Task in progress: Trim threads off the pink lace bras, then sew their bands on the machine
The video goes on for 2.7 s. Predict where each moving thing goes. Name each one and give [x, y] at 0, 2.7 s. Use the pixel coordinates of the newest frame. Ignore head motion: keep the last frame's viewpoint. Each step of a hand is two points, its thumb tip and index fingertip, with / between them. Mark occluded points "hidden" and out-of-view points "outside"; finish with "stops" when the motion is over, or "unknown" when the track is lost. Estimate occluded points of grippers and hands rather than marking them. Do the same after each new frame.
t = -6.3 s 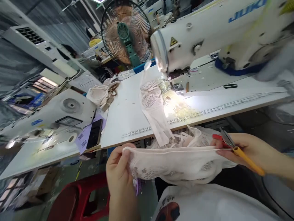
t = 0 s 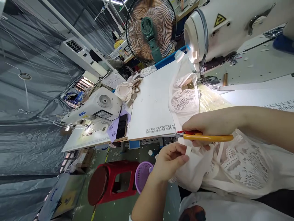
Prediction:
scissors with red and orange handles: [198, 136] [225, 143]
pale pink lace bra: [216, 165] [211, 178]
pale pink lace bra: [185, 99] [182, 109]
right hand: [199, 145]/[197, 143] [211, 151]/[219, 161]

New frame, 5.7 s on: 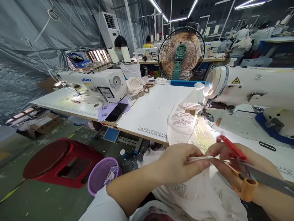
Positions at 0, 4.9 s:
scissors with red and orange handles: [243, 171] [230, 136]

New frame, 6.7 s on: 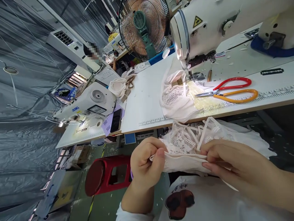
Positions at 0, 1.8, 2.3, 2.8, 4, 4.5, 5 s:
scissors with red and orange handles: [227, 91] [227, 91] [227, 91] [227, 91] [221, 94] [226, 132] [228, 138]
pale pink lace bra: [184, 163] hidden [203, 165] [211, 162] [196, 157] [190, 157] [194, 156]

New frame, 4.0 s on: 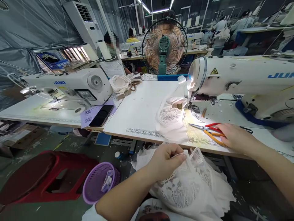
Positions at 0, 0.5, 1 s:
scissors with red and orange handles: [211, 131] [216, 169] [214, 176]
pale pink lace bra: [184, 187] [178, 185] [180, 185]
right hand: [221, 136]/[214, 133] [219, 184]/[217, 179] [211, 193]/[215, 186]

